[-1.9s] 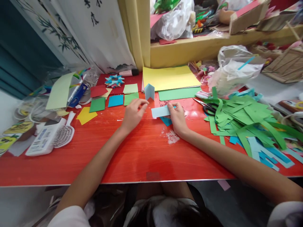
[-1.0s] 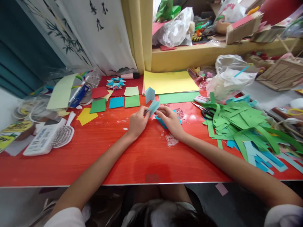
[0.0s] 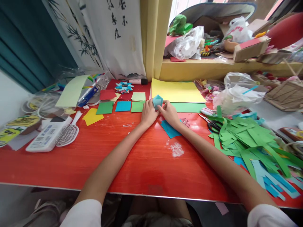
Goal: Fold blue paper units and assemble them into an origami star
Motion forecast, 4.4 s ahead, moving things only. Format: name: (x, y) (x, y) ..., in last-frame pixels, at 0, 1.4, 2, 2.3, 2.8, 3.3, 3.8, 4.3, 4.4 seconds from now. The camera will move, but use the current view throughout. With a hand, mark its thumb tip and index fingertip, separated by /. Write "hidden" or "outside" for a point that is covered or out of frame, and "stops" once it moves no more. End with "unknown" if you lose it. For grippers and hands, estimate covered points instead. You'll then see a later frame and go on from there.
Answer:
bright blue paper square: (170, 129) (170, 129) (170, 129) (170, 129) (178, 132) (165, 118) (174, 121) (175, 126) (171, 128)
left hand: (159, 109)/(154, 100) (154, 107)/(152, 101) (156, 102)/(150, 102) (174, 123)/(172, 118) (174, 131)/(168, 121) (160, 115)/(156, 114) (164, 124)/(171, 116) (169, 123)/(171, 119) (167, 120)/(167, 116)
right hand: (159, 106)/(161, 104) (160, 106)/(160, 107) (159, 106)/(163, 103) (176, 93)/(173, 99) (177, 114)/(176, 118) (177, 116)/(173, 115) (177, 117)/(174, 119) (174, 120)/(172, 123) (172, 122)/(170, 123)

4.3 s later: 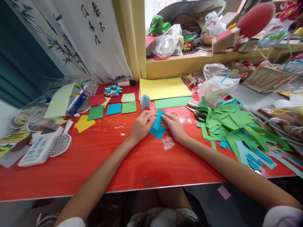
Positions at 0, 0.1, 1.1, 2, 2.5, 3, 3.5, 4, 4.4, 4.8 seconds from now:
bright blue paper square: (158, 120) (155, 123) (155, 125) (158, 129) (162, 124) (160, 122) (155, 115) (145, 104) stops
left hand: (156, 119)/(158, 115) (154, 116)/(154, 112) (155, 118)/(155, 116) (159, 122)/(155, 116) (159, 123)/(156, 118) (162, 128)/(159, 118) (155, 119)/(154, 116) (143, 110)/(141, 113) (147, 109)/(143, 113) (150, 112)/(144, 119)
right hand: (161, 115)/(159, 118) (159, 117)/(157, 119) (157, 119)/(157, 120) (157, 120)/(158, 122) (165, 113)/(167, 116) (166, 111)/(164, 113) (159, 117)/(158, 118) (159, 119)/(157, 119) (159, 121)/(155, 122) (163, 115)/(160, 116)

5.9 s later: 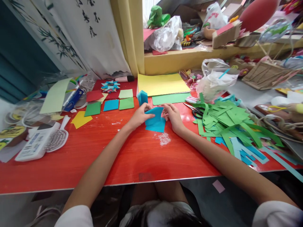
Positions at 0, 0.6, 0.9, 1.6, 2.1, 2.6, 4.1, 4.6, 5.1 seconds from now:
bright blue paper square: (154, 116) (153, 107) (154, 107) (159, 110) (161, 111) (157, 116) (157, 117) (161, 122) (161, 118)
left hand: (156, 116)/(151, 111) (148, 107)/(147, 103) (150, 107)/(145, 102) (154, 113)/(158, 108) (161, 116)/(162, 112) (155, 110)/(154, 105) (154, 110)/(149, 104) (159, 114)/(154, 107) (159, 116)/(158, 111)
right hand: (165, 105)/(161, 106) (160, 108)/(161, 111) (161, 108)/(162, 110) (163, 108)/(162, 111) (162, 108)/(160, 111) (159, 110)/(156, 112) (158, 112)/(160, 116) (158, 111)/(158, 112) (163, 106)/(162, 110)

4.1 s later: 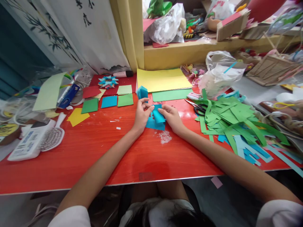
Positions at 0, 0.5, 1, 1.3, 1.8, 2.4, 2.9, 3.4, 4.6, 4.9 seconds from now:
bright blue paper square: (158, 115) (162, 119) (162, 115) (165, 113) (165, 111) (162, 109) (160, 109) (144, 98) stops
left hand: (154, 107)/(150, 101) (160, 111)/(155, 103) (160, 113)/(158, 108) (159, 115)/(158, 109) (161, 112)/(159, 116) (164, 116)/(165, 106) (155, 108)/(157, 107) (142, 102)/(139, 103) (145, 104)/(142, 110) (147, 107)/(141, 101)
right hand: (158, 109)/(161, 114) (159, 108)/(158, 109) (164, 103)/(163, 107) (168, 99)/(167, 104) (170, 98)/(168, 102) (165, 102)/(163, 101) (162, 107)/(161, 98) (161, 106)/(162, 100) (159, 107)/(158, 105) (159, 106)/(158, 105)

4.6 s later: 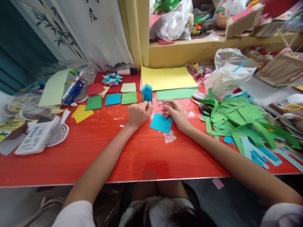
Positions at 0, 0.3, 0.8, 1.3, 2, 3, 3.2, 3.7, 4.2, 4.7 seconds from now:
bright blue paper square: (148, 95) (148, 95) (149, 94) (154, 96) (154, 90) (147, 94) stops
left hand: (150, 102)/(146, 108) (151, 105)/(145, 99) (153, 106)/(146, 103) (151, 102)/(147, 96) (151, 94)/(151, 94) (147, 98)/(146, 95) (147, 99)/(146, 94) (146, 99)/(147, 98) (145, 99)/(144, 93) (162, 121)/(162, 112)
right hand: (164, 105)/(163, 104) (164, 105)/(163, 103) (165, 105)/(163, 105) (166, 103)/(167, 100) (156, 95)/(158, 91) (148, 96)/(146, 93) (148, 97)/(146, 94) (150, 98)/(146, 97) (151, 102)/(147, 92) (160, 104)/(158, 101)

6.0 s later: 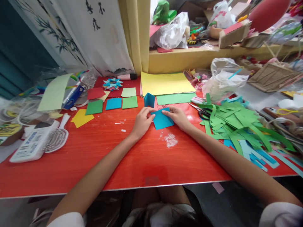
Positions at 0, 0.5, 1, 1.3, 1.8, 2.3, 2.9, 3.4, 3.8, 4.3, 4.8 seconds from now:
bright blue paper square: (161, 117) (158, 114) (150, 109) (151, 108) (153, 109) (163, 112) (162, 112) (163, 112) (163, 113) (160, 119) (159, 110)
bright blue paper square: (165, 124) (163, 123) (163, 127) (162, 129) (164, 135) stops
left hand: (155, 115)/(158, 112) (148, 110)/(148, 111) (141, 104)/(138, 107) (144, 106)/(141, 105) (147, 107)/(143, 109) (160, 122)/(161, 119) (161, 126)/(170, 116) (164, 127)/(171, 116) (166, 129)/(172, 121) (157, 112)/(154, 118) (153, 110)/(152, 114)
right hand: (162, 111)/(165, 114) (162, 111)/(165, 115) (160, 114)/(169, 119) (158, 119)/(162, 120) (158, 117)/(157, 117) (168, 107)/(165, 115) (164, 111)/(164, 116) (165, 110)/(163, 114) (165, 110)/(168, 117) (161, 114)/(157, 119) (162, 112)/(162, 109)

